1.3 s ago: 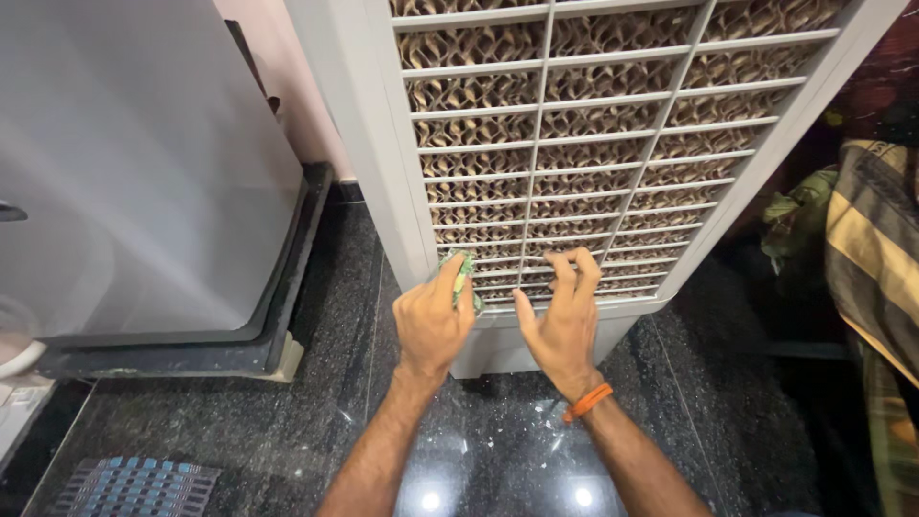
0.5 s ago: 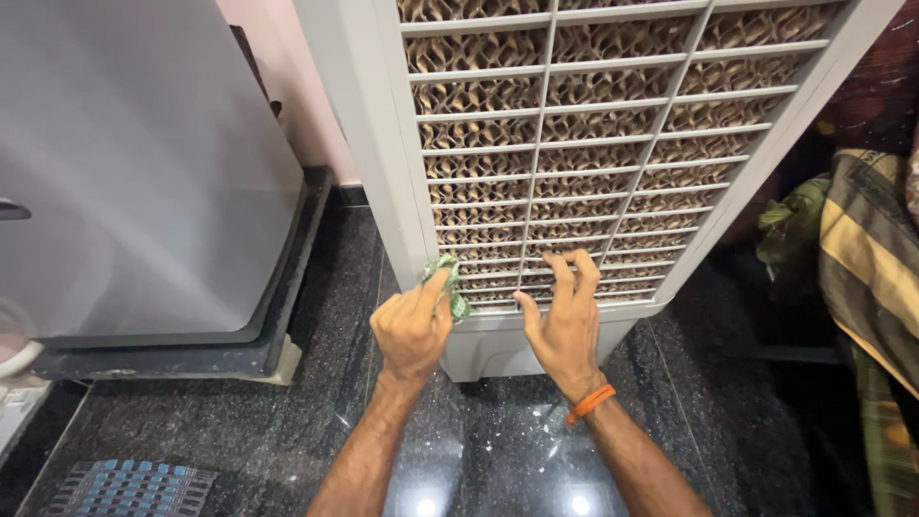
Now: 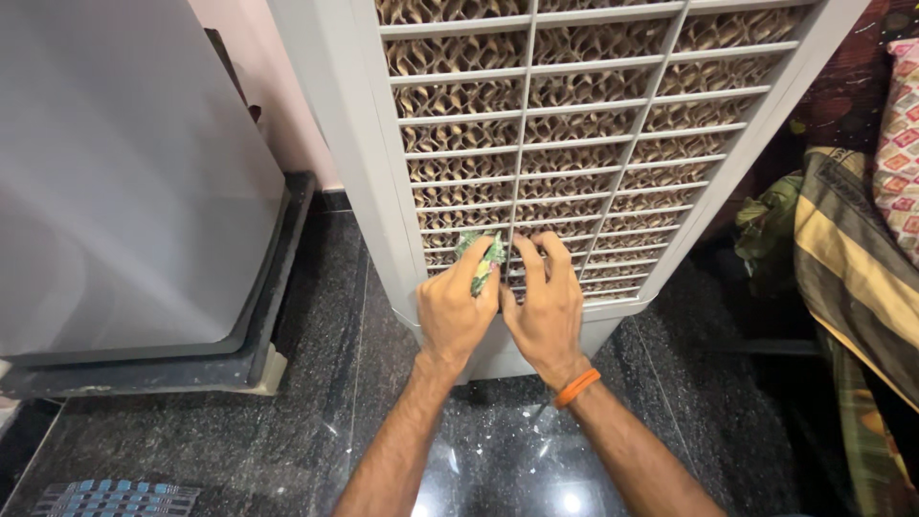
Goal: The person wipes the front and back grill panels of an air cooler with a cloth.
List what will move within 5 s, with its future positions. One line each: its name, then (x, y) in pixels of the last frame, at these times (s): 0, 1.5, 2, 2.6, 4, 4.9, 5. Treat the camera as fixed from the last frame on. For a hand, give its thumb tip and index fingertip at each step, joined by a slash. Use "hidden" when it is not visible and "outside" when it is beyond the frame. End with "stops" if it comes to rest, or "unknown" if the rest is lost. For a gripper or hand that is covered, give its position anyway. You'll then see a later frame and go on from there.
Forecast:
green patterned cloth: (482, 258) (464, 259) (459, 253) (467, 234) (361, 262) (500, 215) (505, 213)
left hand: (492, 263)/(489, 236) (466, 266)/(464, 239) (467, 264)/(461, 237) (466, 244)/(468, 223) (362, 258)/(348, 241) (489, 228)/(496, 200) (489, 233)/(499, 202)
right hand: (503, 286)/(520, 238) (492, 279)/(521, 240) (491, 277)/(524, 237) (490, 260)/(522, 220) (485, 263)/(521, 220) (504, 259)/(526, 201) (505, 246)/(524, 199)

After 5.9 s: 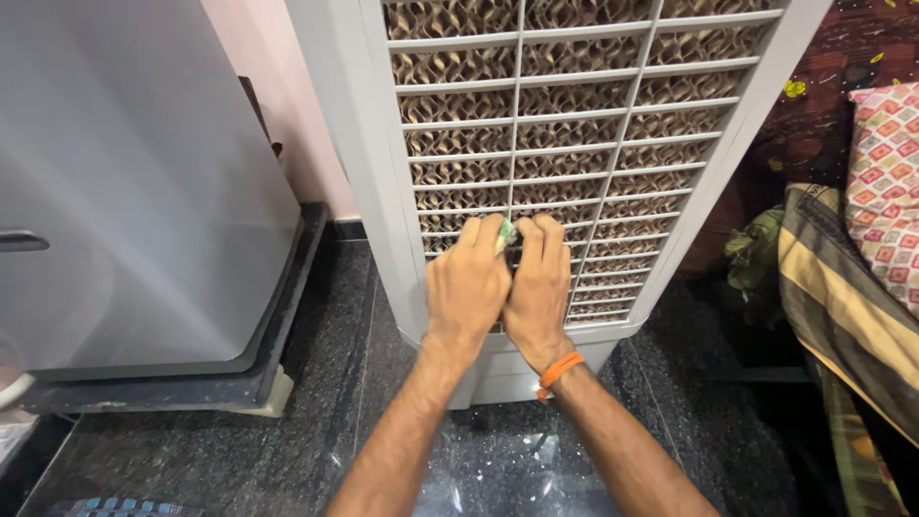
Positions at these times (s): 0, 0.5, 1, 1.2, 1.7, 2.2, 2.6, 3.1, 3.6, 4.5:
green patterned cloth: (504, 236) (427, 256) (493, 220) (494, 216) (443, 226) (489, 222) (429, 231) (488, 193) (488, 191) (477, 197)
left hand: (497, 241)/(500, 220) (423, 263)/(425, 237) (492, 226)/(492, 199) (485, 220)/(494, 201) (430, 234)/(439, 202) (475, 226)/(484, 202) (425, 238)/(429, 209) (483, 201)/(486, 172) (480, 201)/(488, 171) (476, 203)/(476, 176)
right hand: (503, 254)/(520, 219) (487, 254)/(513, 219) (505, 256)/(518, 198) (505, 255)/(518, 198) (500, 253)/(516, 199) (504, 254)/(513, 197) (495, 254)/(513, 202) (504, 260)/(511, 201) (501, 233)/(527, 174) (498, 218)/(519, 174)

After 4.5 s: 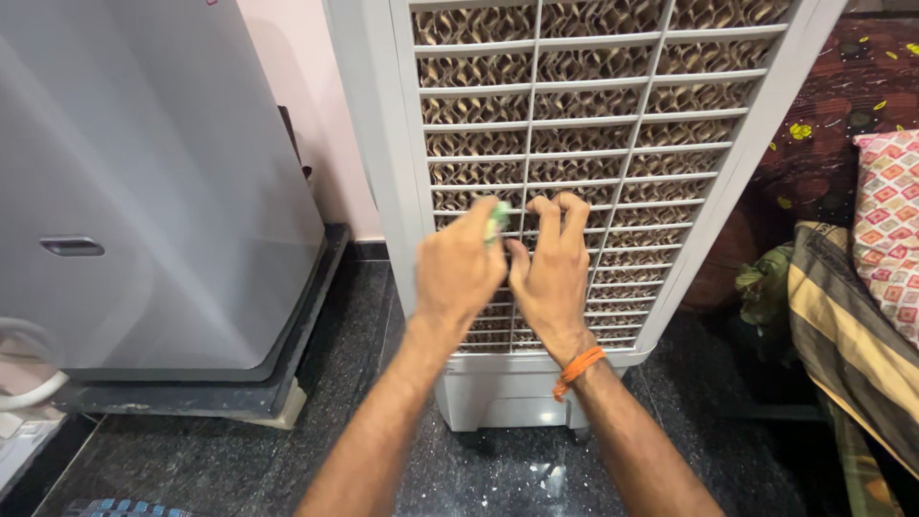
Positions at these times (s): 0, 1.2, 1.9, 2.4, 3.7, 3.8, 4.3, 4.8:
green patterned cloth: (495, 221) (429, 241) (485, 249) (470, 272) (458, 334) (481, 345) (666, 366) (426, 365)
left hand: (494, 227)/(496, 202) (420, 242)/(419, 212) (473, 251)/(486, 230) (470, 277)/(474, 247) (450, 337)/(445, 305) (476, 357)/(471, 313) (401, 319)/(376, 288) (406, 322)/(398, 292)
right hand: (514, 242)/(536, 202) (510, 243)/(533, 205) (518, 251)/(533, 206) (522, 250)/(533, 204) (515, 291)/(525, 261) (497, 342)/(506, 313) (641, 364)/(658, 358) (439, 387)/(436, 358)

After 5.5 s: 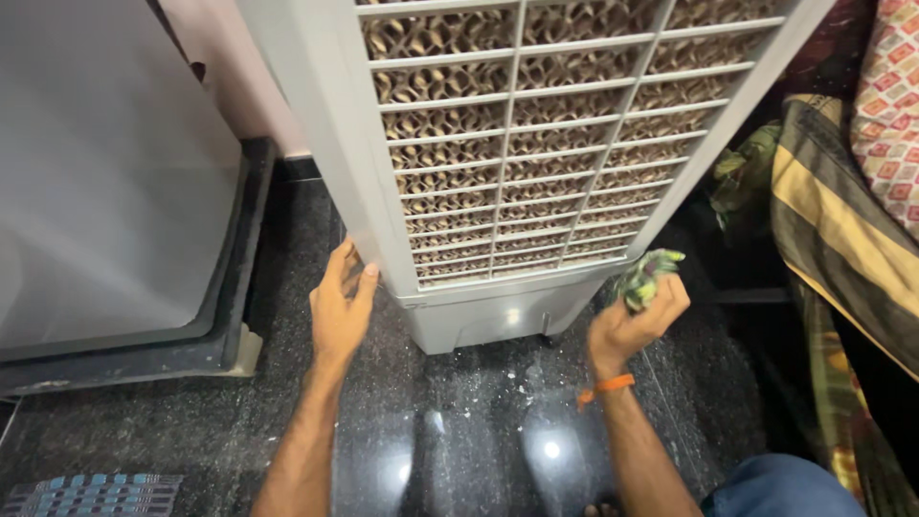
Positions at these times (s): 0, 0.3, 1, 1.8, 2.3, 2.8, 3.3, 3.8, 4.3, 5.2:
green patterned cloth: (646, 277) (497, 328) (578, 301) (428, 329) (459, 312) (568, 303) (528, 318) (450, 353) (475, 349) (527, 348)
left hand: (373, 267)/(353, 235) (371, 268)/(352, 235) (374, 273)/(353, 239) (373, 272)/(352, 236) (374, 271)/(353, 235) (375, 279)/(348, 241) (381, 278)/(371, 260) (396, 288)/(374, 262) (395, 289)/(380, 269) (391, 287)/(374, 276)
right hand: (630, 289)/(647, 270) (530, 340)/(510, 311) (594, 303)/(591, 291) (435, 340)/(424, 312) (475, 328)/(474, 286) (567, 312)/(534, 292) (498, 306)/(524, 305) (467, 365)/(443, 350) (491, 361)/(464, 347) (558, 328)/(545, 324)

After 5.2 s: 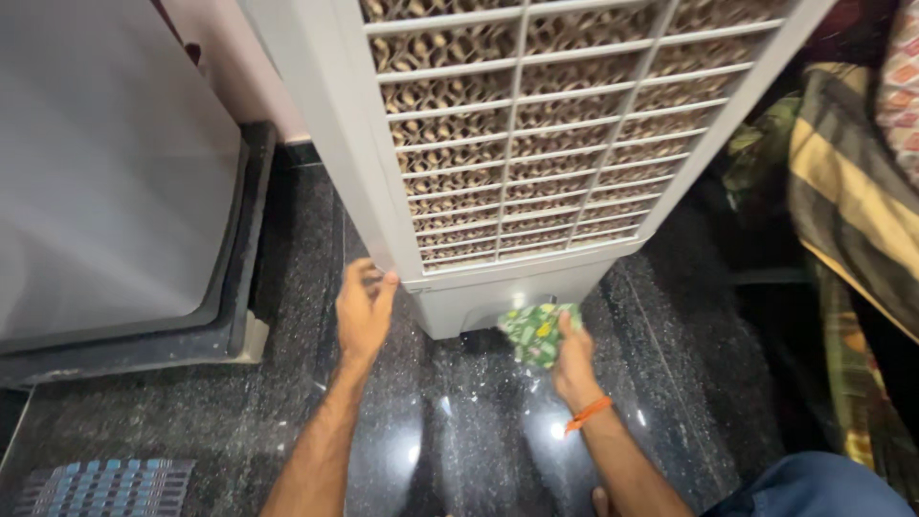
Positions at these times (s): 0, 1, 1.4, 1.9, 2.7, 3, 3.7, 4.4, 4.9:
green patterned cloth: (536, 332) (612, 256) (627, 251) (595, 258) (629, 260) (594, 265) (640, 252) (633, 256) (586, 272)
left hand: (396, 274)/(378, 262) (521, 298)/(498, 252) (498, 280)/(491, 256) (493, 277)/(491, 257) (505, 282)/(489, 261) (507, 285)/(492, 259) (498, 295)/(490, 254) (502, 297)/(495, 259) (497, 301)/(494, 262)
right hand: (567, 313)/(554, 308) (588, 280)/(596, 230) (625, 276)/(622, 232) (593, 275)/(597, 242) (622, 274)/(632, 241) (575, 285)/(591, 256) (618, 264)/(630, 249) (612, 273)/(626, 255) (568, 283)/(581, 261)

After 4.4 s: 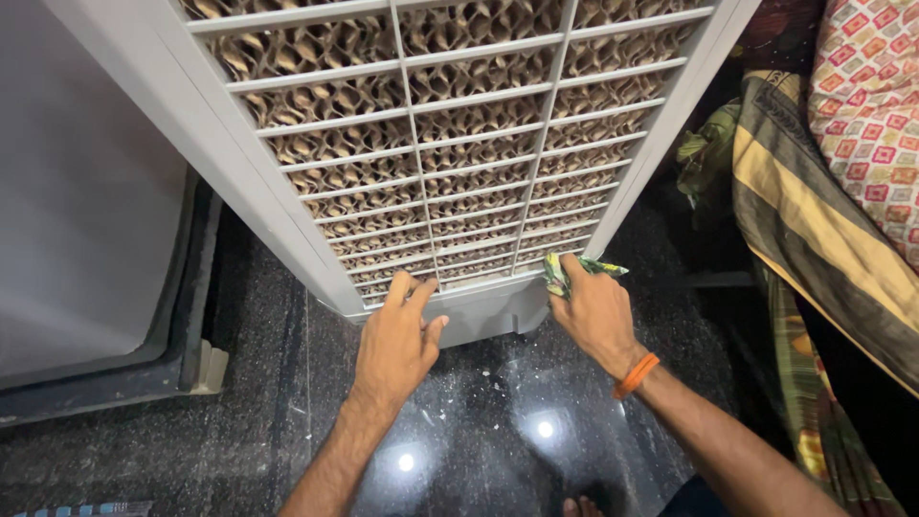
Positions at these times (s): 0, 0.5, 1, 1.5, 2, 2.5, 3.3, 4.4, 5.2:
green patterned cloth: (572, 271) (526, 290) (547, 277) (549, 309) (499, 288) (521, 277) (492, 285) (482, 304) (404, 313)
left hand: (441, 322)/(433, 284) (437, 327)/(432, 287) (442, 332)/(438, 284) (437, 334)/(435, 289) (327, 291)/(329, 284) (328, 287)/(309, 273) (353, 288)/(308, 274) (350, 297)/(294, 257) (342, 301)/(302, 258)
right hand: (553, 289)/(565, 271) (510, 302)/(521, 280) (532, 292)/(544, 272) (552, 286)/(532, 280) (495, 308)/(494, 278) (514, 284)/(525, 271) (455, 300)/(463, 287) (482, 293)/(472, 279) (373, 327)/(387, 310)

